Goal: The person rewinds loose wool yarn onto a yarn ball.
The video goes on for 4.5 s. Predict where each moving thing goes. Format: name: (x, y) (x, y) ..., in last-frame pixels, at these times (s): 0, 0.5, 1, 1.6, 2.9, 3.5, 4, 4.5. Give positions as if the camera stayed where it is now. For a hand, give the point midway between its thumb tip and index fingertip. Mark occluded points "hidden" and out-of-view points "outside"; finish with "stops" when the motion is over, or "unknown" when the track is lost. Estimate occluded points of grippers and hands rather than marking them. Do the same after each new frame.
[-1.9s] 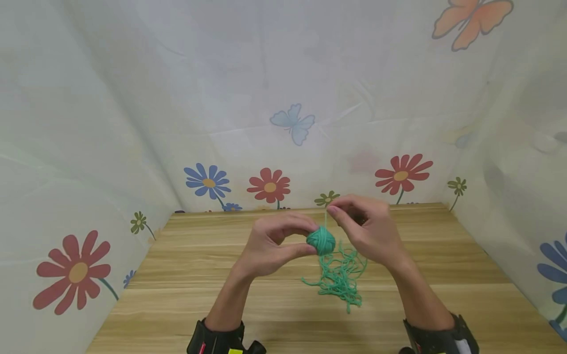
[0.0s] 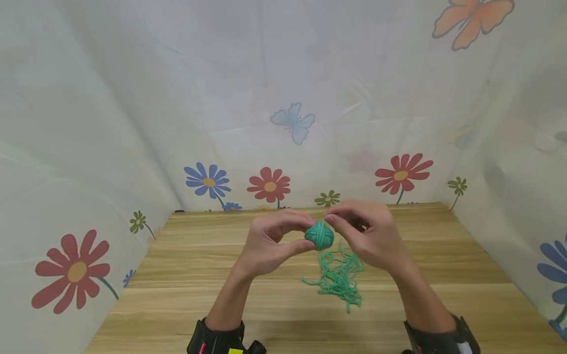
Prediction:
green yarn ball: (320, 235) (321, 238) (308, 217) (310, 216) (312, 214) (320, 228) (320, 228) (305, 208)
left hand: (316, 235) (316, 236) (305, 218) (309, 219) (314, 218) (318, 230) (317, 228) (305, 210)
right hand: (328, 219) (328, 214) (314, 237) (322, 225) (323, 222) (327, 213) (324, 211) (312, 232)

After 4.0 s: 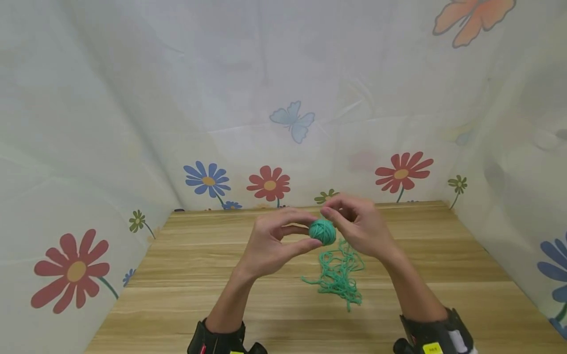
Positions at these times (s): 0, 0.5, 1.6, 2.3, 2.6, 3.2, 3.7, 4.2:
green yarn ball: (322, 232) (308, 211) (321, 233) (319, 224) (312, 214) (309, 213) (314, 218) (320, 229)
left hand: (320, 232) (307, 214) (320, 233) (317, 227) (310, 217) (309, 216) (314, 220) (319, 229)
right hand: (326, 213) (314, 235) (329, 224) (321, 216) (315, 230) (320, 236) (328, 225) (326, 220)

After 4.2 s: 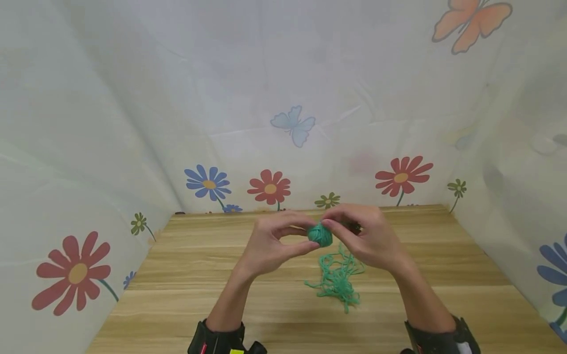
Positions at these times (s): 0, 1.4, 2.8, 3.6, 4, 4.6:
green yarn ball: (320, 234) (311, 219) (325, 242) (312, 221) (312, 220) (320, 235)
left hand: (319, 235) (310, 222) (322, 241) (311, 223) (312, 223) (320, 235)
right hand: (326, 226) (319, 249) (328, 219) (320, 242) (327, 244) (331, 229)

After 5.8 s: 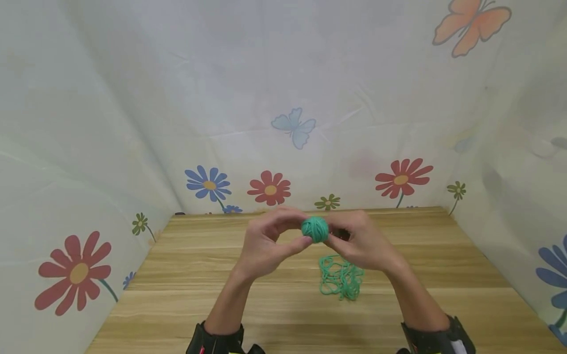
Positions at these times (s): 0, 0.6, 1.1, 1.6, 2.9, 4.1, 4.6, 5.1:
green yarn ball: (315, 229) (308, 220) (317, 231) (324, 243) (310, 218) (323, 239) (328, 251) (316, 229)
left hand: (313, 230) (308, 222) (319, 232) (323, 242) (309, 221) (320, 240) (323, 249) (314, 230)
right hand: (321, 236) (323, 251) (329, 236) (330, 230) (321, 247) (330, 228) (326, 226) (323, 244)

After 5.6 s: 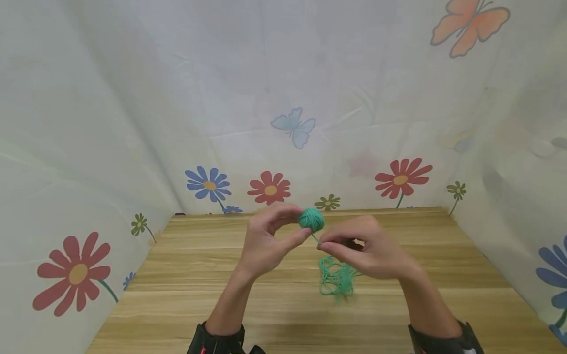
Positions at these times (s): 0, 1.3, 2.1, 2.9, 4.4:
green yarn ball: (311, 220) (325, 244) (320, 237) (311, 218) (328, 249)
left hand: (311, 223) (322, 244) (316, 237) (310, 221) (323, 248)
right hand: (326, 248) (329, 229) (324, 231) (323, 249) (329, 230)

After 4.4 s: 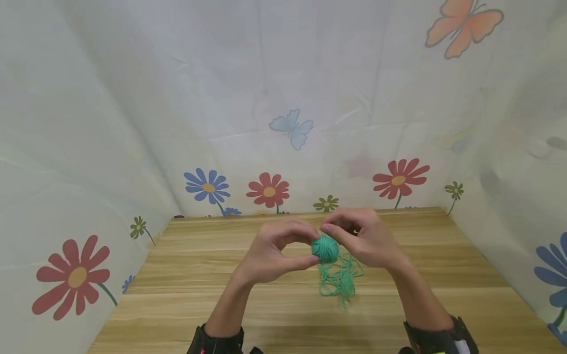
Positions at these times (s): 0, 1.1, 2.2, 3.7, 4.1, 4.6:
green yarn ball: (325, 249) (309, 222) (314, 230) (310, 224) (308, 221) (316, 232)
loose green yarn: (339, 277) (337, 279) (338, 276) (336, 276) (334, 274) (344, 299)
left hand: (321, 248) (307, 225) (314, 232) (308, 227) (307, 223) (315, 234)
right hand: (326, 230) (318, 246) (327, 235) (317, 242) (321, 249) (328, 235)

